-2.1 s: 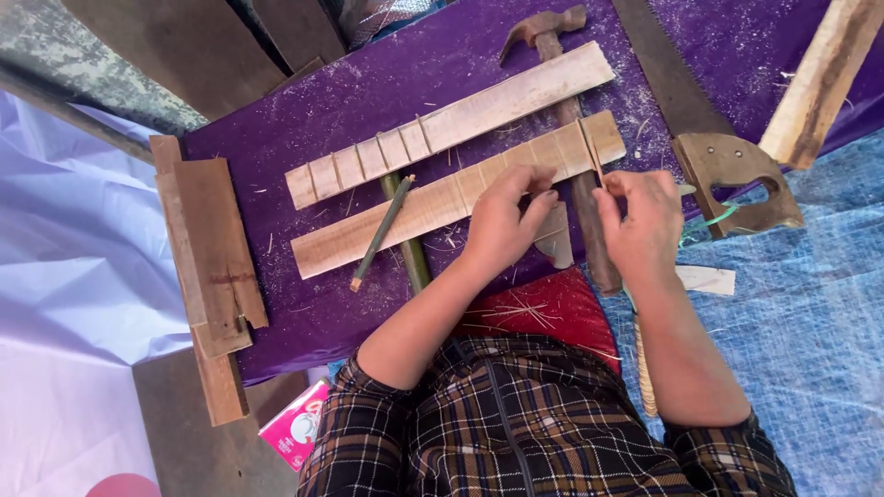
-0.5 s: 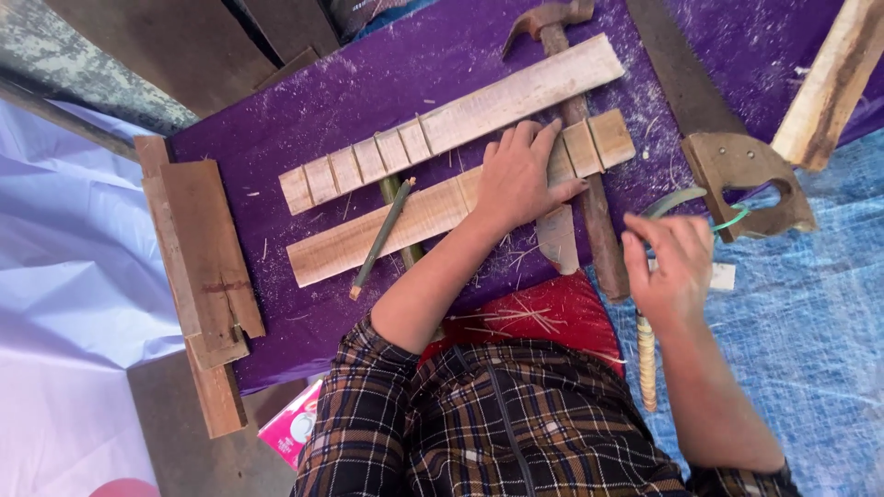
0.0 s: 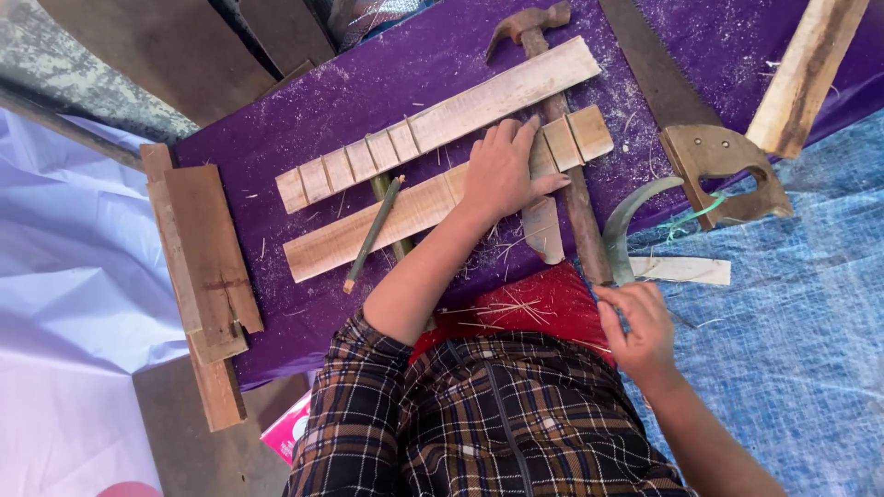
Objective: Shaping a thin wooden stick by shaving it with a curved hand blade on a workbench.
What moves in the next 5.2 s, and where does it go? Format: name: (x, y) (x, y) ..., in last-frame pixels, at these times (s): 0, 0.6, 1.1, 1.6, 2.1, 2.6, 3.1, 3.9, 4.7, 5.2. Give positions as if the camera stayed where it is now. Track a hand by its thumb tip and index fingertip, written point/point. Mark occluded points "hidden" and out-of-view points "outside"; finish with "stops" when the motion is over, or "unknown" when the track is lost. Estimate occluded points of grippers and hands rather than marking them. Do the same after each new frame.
thin wooden stick: (550, 152) (550, 152) (550, 152) (544, 153) (557, 148) (568, 155) (569, 196) (496, 229) (537, 276) (519, 231)
thin wooden stick: (575, 139) (575, 139) (575, 139) (575, 139) (563, 144) (573, 151) (576, 192) (500, 230) (515, 232) (523, 233)
left hand: (566, 183)/(533, 121) (404, 346)/(401, 344) (416, 347)/(404, 360) (413, 337)/(404, 350) (414, 336)/(405, 351) (414, 336)/(405, 350) (419, 387)/(414, 381) (488, 216)/(511, 224) (539, 281)/(541, 300) (528, 219)/(552, 224)
right hand: (601, 301)/(595, 293) (584, 340)/(589, 319) (537, 277)/(543, 255) (556, 168)/(578, 151) (568, 168)/(576, 159) (589, 168)/(599, 172) (587, 221)/(594, 207) (547, 269)/(552, 240) (548, 269)/(548, 247) (581, 250)/(591, 197)

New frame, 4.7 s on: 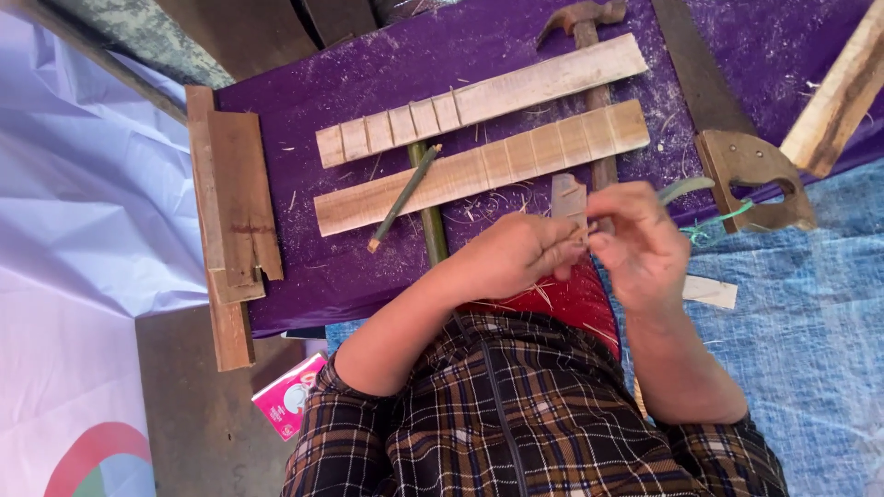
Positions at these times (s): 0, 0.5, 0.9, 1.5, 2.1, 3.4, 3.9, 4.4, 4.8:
curved sickle blade with wooden handle: (680, 189) (680, 189) (680, 189) (680, 189) (675, 288) (418, 297) (415, 291) (455, 232) (411, 312)
thin wooden stick: (580, 237) (566, 196) (582, 188) (547, 181) (547, 187) hidden hidden hidden (452, 226)
thin wooden stick: (564, 192) (573, 193) (585, 185) (550, 178) hidden hidden hidden hidden hidden
left hand: (580, 243)/(577, 264) (574, 187)/(597, 193) (588, 177)/(615, 183) (548, 193)/(573, 195) (543, 192)/(568, 186) (424, 219)/(432, 213) (453, 251)/(448, 247) (435, 267)/(429, 291) (458, 229)/(460, 216)
right hand: (590, 233)/(592, 213) (624, 219)/(640, 170) (585, 239)/(659, 160) (626, 287)/(666, 257) (641, 308)/(684, 266) (490, 296)/(491, 206) (488, 289)/(488, 217) (501, 230)/(492, 172) (522, 326)/(509, 224)

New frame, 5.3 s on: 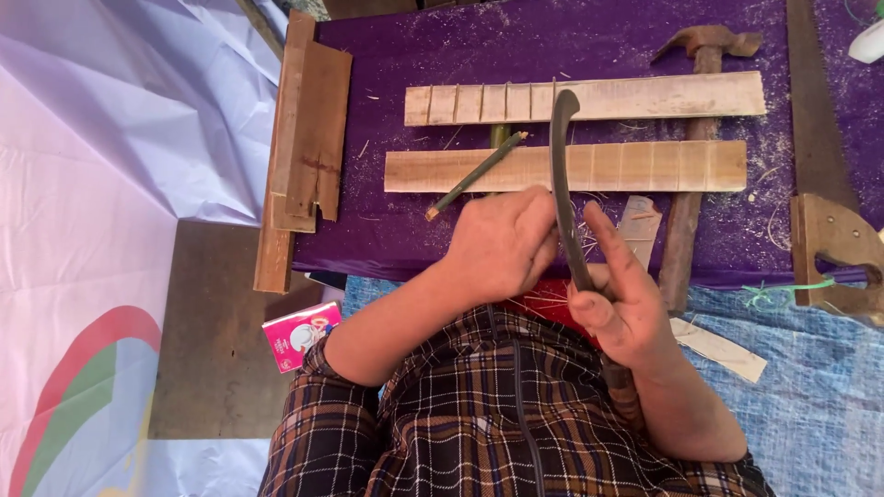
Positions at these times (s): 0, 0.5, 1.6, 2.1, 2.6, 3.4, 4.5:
curved sickle blade with wooden handle: (577, 265) (561, 267) (588, 263) (569, 245) (561, 239) (644, 255) (581, 257)
thin wooden stick: hidden hidden (584, 204) (574, 206) (564, 208) (590, 221) (546, 204)
left hand: (556, 229)/(546, 232) (533, 218)/(534, 212) (574, 206)/(572, 211) (555, 214)/(568, 221) (550, 211)/(561, 222) (561, 194)/(570, 191) (563, 211)/(560, 220)
right hand: (578, 301)/(592, 216) (562, 298)/(576, 216) (581, 293)/(599, 216) (555, 282)/(581, 212) (560, 281)/(578, 210) (660, 282)/(626, 196) (570, 279)/(584, 205)

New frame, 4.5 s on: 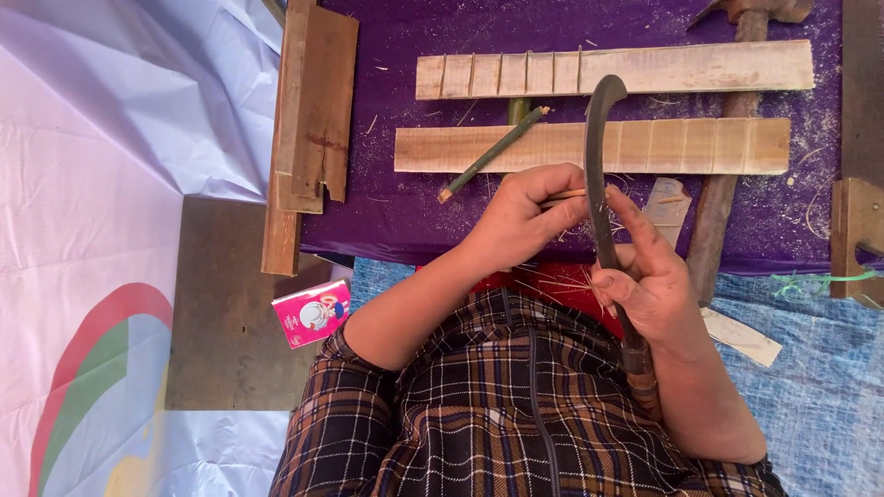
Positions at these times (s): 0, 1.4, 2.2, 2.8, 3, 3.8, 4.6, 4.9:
curved sickle blade with wooden handle: (605, 251) (583, 252) (601, 256) (576, 253) (591, 246) (643, 259) (662, 248) (638, 252)
thin wooden stick: (570, 195) hidden (570, 193) (564, 218) (562, 225) (602, 191) (621, 236) (620, 203)
thin wooden stick: (555, 203) hidden hidden hidden hidden (576, 182) (595, 192) (602, 196)
left hand: (588, 203)/(584, 213) (562, 205)/(557, 217) (593, 196)/(578, 220) (561, 192)/(560, 209) (577, 224)/(574, 244) (602, 195)/(611, 202) (611, 234)/(609, 244) (611, 205)/(617, 216)
right hand: (593, 276)/(611, 195) (583, 275)/(607, 188) (596, 293)/(621, 207) (580, 297)/(610, 209) (587, 289)/(609, 205) (644, 308)/(653, 204) (651, 261)/(668, 186) (640, 285)/(649, 190)

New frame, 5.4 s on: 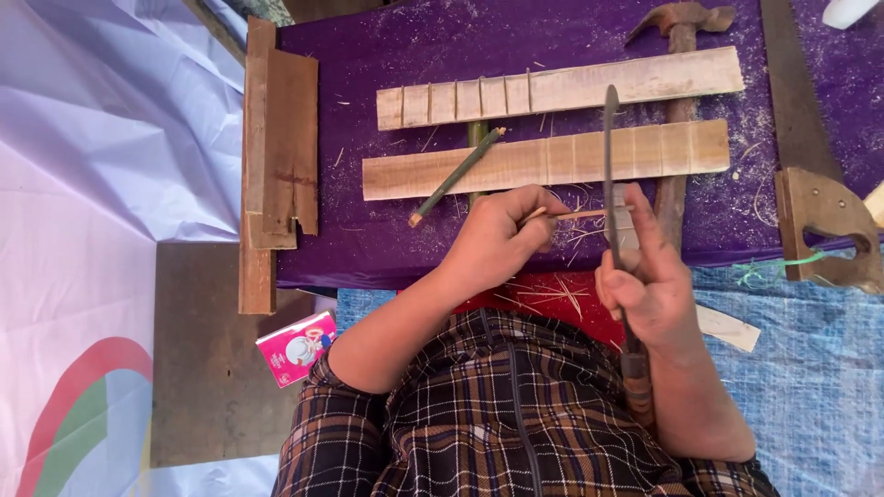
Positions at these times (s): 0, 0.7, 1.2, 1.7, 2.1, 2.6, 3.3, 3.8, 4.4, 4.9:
curved sickle blade with wooden handle: (615, 255) (571, 264) (584, 262) (613, 248) (556, 261) (616, 246) (585, 260) (601, 247) (553, 266) (626, 262)
thin wooden stick: (583, 214) (593, 217) (602, 211) (570, 226) (577, 217) (569, 234) (591, 220) (564, 231) (579, 220) (567, 228)
thin wooden stick: (536, 214) (538, 216) (537, 214) (515, 222) (525, 226) (511, 234) (534, 241) (511, 235) hidden hidden
left hand: (550, 224)/(565, 217) (557, 224)/(571, 241) (552, 225)/(579, 215) (537, 236)/(563, 223) (548, 229)/(571, 217) (537, 248)/(561, 233) (557, 243)/(583, 234) (536, 245)/(560, 243) (546, 234)/(565, 238) (530, 246)/(565, 230)
right hand: (607, 275)/(632, 189) (562, 286)/(635, 197) (576, 285)/(646, 192) (593, 269)/(616, 208) (552, 292)/(622, 201) (596, 279)/(629, 205) (575, 292)/(624, 198) (585, 277)/(614, 202) (548, 301)/(613, 201) (616, 285)/(633, 204)

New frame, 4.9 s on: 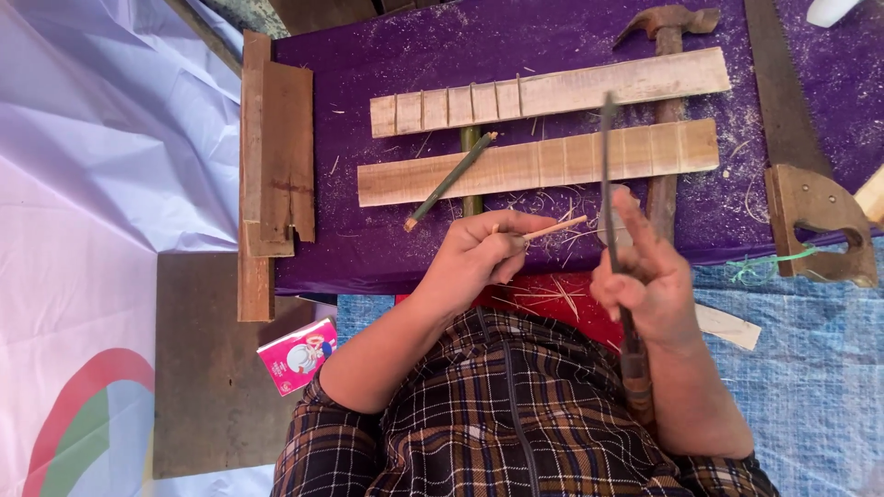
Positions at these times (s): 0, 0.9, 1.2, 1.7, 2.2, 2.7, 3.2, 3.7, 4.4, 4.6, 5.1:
curved sickle blade with wooden handle: (613, 260) (569, 267) (555, 268) (533, 266) (535, 273) (562, 270) (553, 277) (640, 264) (583, 265) (562, 271) (551, 273)
thin wooden stick: (554, 228) (564, 207) (564, 228) (546, 235) (540, 244) (534, 254) (538, 250) (587, 223) (583, 217) (578, 223) (564, 228)
thin wooden stick: hidden (522, 228) (516, 240) hidden hidden hidden hidden (510, 207) (530, 221) hidden hidden
left hand: (519, 247)/(552, 230) (546, 230)/(555, 234) (541, 248)/(545, 255) (520, 255)/(529, 258) (519, 258)/(526, 246) (519, 259)/(516, 259) (539, 252)/(536, 253) (502, 219)/(513, 206) (548, 229)/(546, 237) (544, 228)/(539, 240) (536, 239)/(548, 232)
right hand: (604, 283)/(618, 203) (568, 313)/(601, 204) (549, 307)/(583, 214) (534, 308)/(564, 217) (546, 317)/(556, 227) (565, 316)/(551, 238) (563, 312)/(546, 234) (657, 291)/(627, 237) (582, 296)/(619, 198) (555, 299)/(619, 205) (546, 302)/(596, 212)

